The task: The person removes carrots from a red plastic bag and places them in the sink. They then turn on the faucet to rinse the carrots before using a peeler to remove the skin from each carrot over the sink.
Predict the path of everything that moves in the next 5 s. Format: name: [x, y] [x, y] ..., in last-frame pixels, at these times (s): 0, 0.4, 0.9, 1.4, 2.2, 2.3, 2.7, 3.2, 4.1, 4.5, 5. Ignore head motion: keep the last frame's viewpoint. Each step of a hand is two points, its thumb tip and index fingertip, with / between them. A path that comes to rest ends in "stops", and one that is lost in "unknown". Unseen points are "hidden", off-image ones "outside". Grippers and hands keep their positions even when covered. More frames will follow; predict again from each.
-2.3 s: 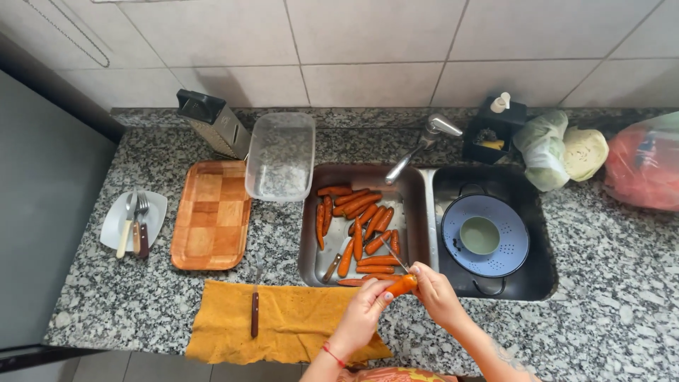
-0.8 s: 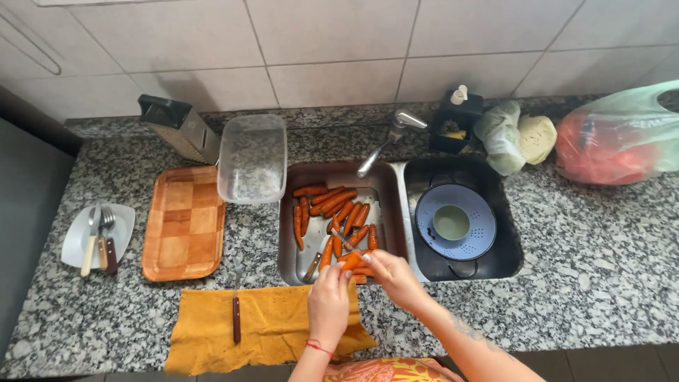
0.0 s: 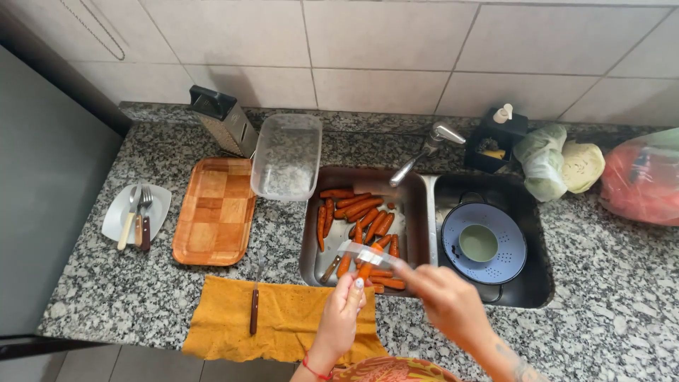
black-handled peeler: [384, 261] [385, 266] [395, 254] [397, 264] [398, 248] [399, 253] [418, 235] [412, 250] [381, 273] [412, 229] [405, 249]
left hand: [358, 282]/[369, 291] [354, 277]/[370, 284] [356, 286]/[368, 299] [354, 281]/[371, 296] [357, 273]/[367, 281] [358, 273]/[369, 283] [361, 282]/[372, 299] [360, 279]/[371, 302] [356, 269]/[372, 291] [355, 268]/[372, 275] [369, 280]/[376, 295]
right hand: [429, 279]/[403, 258] [409, 284]/[395, 265] [423, 272]/[412, 254] [433, 279]/[423, 278] [422, 271]/[412, 248] [423, 281]/[412, 254] [443, 266]/[432, 245] [439, 276]/[427, 254] [433, 282]/[405, 262] [442, 256]/[430, 234] [447, 269]/[426, 252]

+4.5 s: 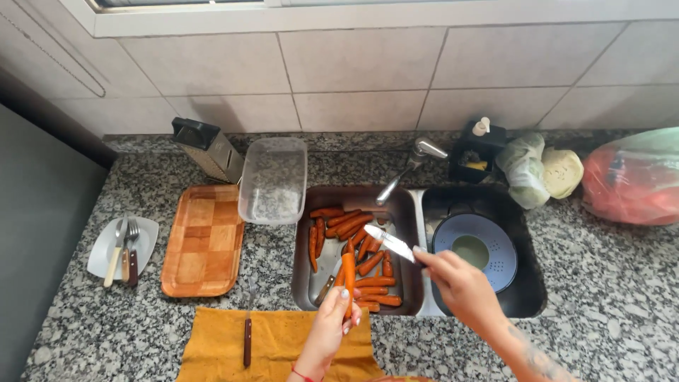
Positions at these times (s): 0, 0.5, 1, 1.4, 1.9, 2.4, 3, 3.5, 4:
black-handled peeler: [400, 248] [395, 268] [394, 279] [384, 292] [386, 291] [409, 258] [382, 286] [405, 270] [393, 258]
short carrot: [349, 280] [369, 290] [363, 295] [361, 287] [362, 294] [362, 293] [361, 291] [355, 297] [378, 301]
left hand: [346, 290]/[363, 296] [360, 303]/[368, 318] [355, 307]/[358, 309] [352, 304]/[368, 316] [356, 309]/[370, 317] [349, 305]/[369, 322] [351, 303]/[368, 319] [343, 283]/[352, 285] [378, 296]/[378, 296]
right hand: [432, 274]/[418, 252] [437, 286]/[415, 270] [437, 304]/[412, 280] [427, 312]/[403, 291] [429, 301]/[406, 286] [439, 283]/[422, 264] [428, 304]/[407, 280] [423, 295]/[413, 273] [385, 282]/[382, 282]

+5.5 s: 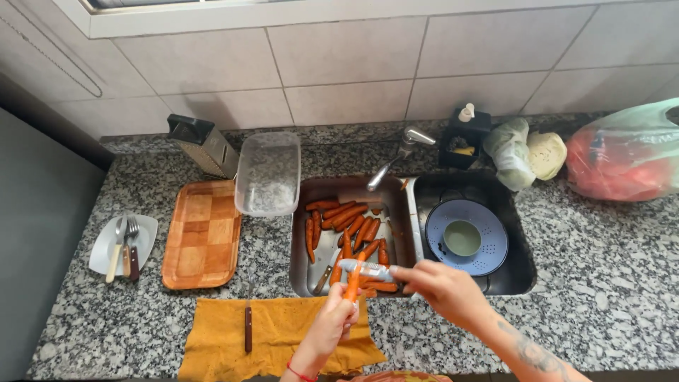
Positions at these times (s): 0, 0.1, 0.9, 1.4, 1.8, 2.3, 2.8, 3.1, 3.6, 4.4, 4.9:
black-handled peeler: [378, 273] [387, 251] [432, 271] [473, 285] [380, 182] [449, 177] [358, 281] [409, 225] [402, 227] [404, 226] [367, 260]
short carrot: [353, 280] [360, 268] hidden hidden [369, 249] [328, 254] [351, 263] [350, 270] [349, 262] [346, 265] [338, 271]
chrome faucet spout: [384, 170] [384, 170] [384, 170] [384, 170] [390, 167] [431, 161] [443, 173] stops
left hand: [353, 306]/[360, 291] [350, 299]/[361, 297] [375, 252]/[378, 253] [394, 225]/[386, 229] [366, 252]/[372, 262] [324, 270]/[330, 267] [342, 285]/[350, 287] [341, 288]/[347, 278] [338, 280]/[349, 276] [330, 279]/[349, 283] [336, 288]/[334, 273]
right hand: [408, 288]/[393, 272] [416, 268]/[404, 252] [448, 289]/[441, 279] [477, 299]/[480, 286] [392, 196]/[393, 176] [451, 196]/[459, 192] [400, 298]/[372, 274] [444, 261]/[423, 235] [432, 257]/[413, 234] [431, 258]/[414, 234] [406, 286]/[385, 262]

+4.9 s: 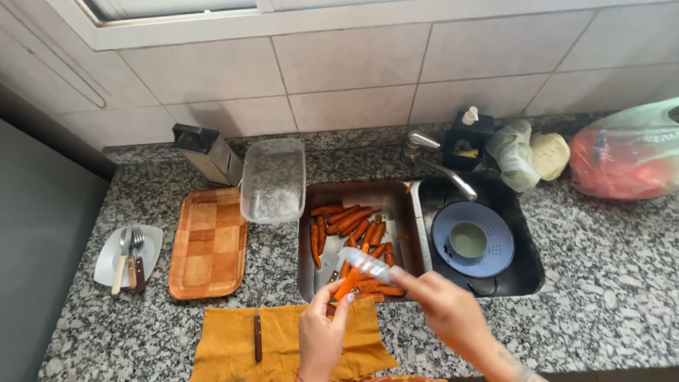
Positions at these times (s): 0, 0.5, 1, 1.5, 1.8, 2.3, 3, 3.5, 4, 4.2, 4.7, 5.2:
black-handled peeler: [379, 270] [370, 278] [398, 232] [394, 255] [365, 298] [365, 291] [403, 246] [387, 285] [409, 306] [410, 310] [406, 283] [412, 286]
short carrot: [349, 281] [351, 280] [363, 286] [369, 301] [351, 277] [350, 279] [357, 285] [364, 293] [350, 281] [345, 280] [219, 278] [219, 280]
left hand: [348, 298]/[345, 283] [347, 304]/[339, 287] [357, 307]/[351, 292] [362, 307]/[372, 302] [346, 299]/[352, 296] [340, 300]/[351, 296] [343, 303]/[348, 291] [361, 306]/[356, 290] [346, 296]/[336, 285] [342, 287]/[332, 276] [212, 276]/[205, 279] [343, 274]/[344, 280]
right hand: [418, 295]/[397, 271] [415, 302]/[392, 276] [396, 258]/[390, 243] [380, 268]/[378, 251] [409, 305]/[381, 285] [423, 294]/[387, 278] [420, 265]/[411, 254] [379, 272]/[387, 295] [402, 275]/[396, 300] [398, 280]/[396, 299] [411, 307]/[411, 290] [424, 311]/[419, 289]

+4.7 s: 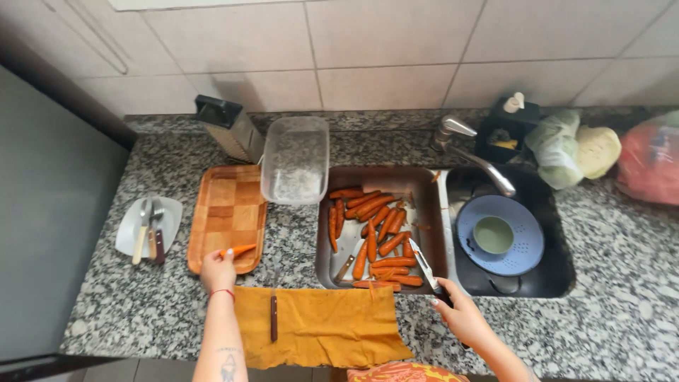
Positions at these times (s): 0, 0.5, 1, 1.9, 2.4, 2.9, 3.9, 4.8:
black-handled peeler: [429, 274] [436, 278] [460, 275] [404, 267] [396, 285] [441, 231] [390, 293] [445, 229]
long carrot: [361, 260] [368, 247] [378, 230] [385, 270] [392, 266] [396, 282] [385, 269] [386, 272]
left hand: [230, 249]/[223, 251] [360, 257]/[360, 262] [366, 252]/[364, 266] [361, 285]/[374, 287] [378, 298]/[377, 289] [384, 302]/[382, 292] [377, 293]/[376, 288] [368, 291]/[374, 292]
right hand: [434, 298]/[433, 281] [447, 304]/[443, 282] [475, 302]/[471, 282] [444, 282]/[419, 268] [434, 305]/[416, 286] [463, 253]/[452, 238] [435, 303]/[412, 287] [467, 252]/[456, 237]

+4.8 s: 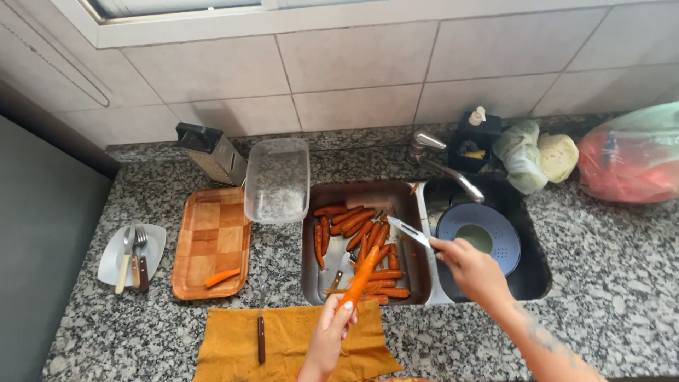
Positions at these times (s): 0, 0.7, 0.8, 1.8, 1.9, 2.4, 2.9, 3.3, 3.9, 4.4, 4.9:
black-handled peeler: [419, 238] [382, 275] [375, 286] [406, 251] [380, 287] [380, 281] [412, 240] [375, 295] [407, 248] [418, 230] [419, 312]
long carrot: [360, 280] [354, 274] [359, 273] [354, 273] [355, 274] [361, 277] [360, 279] [349, 277] [362, 283] [371, 285] [370, 294]
left hand: [349, 303]/[356, 303] [348, 299]/[354, 289] [349, 300]/[355, 291] [350, 300]/[359, 298] [349, 298]/[359, 300] [345, 295]/[365, 301] [348, 300]/[358, 288] [354, 311]/[361, 304] [358, 315]/[368, 306] [359, 317]/[373, 308] [363, 317]/[364, 297]
right hand: [441, 258]/[430, 245] [419, 291]/[403, 276] [419, 297]/[397, 281] [435, 278]/[422, 261] [418, 303]/[400, 285] [419, 300]/[401, 282] [436, 265]/[425, 250] [415, 317]/[393, 300] [433, 272]/[419, 255] [437, 252]/[429, 234] [396, 261]/[401, 283]

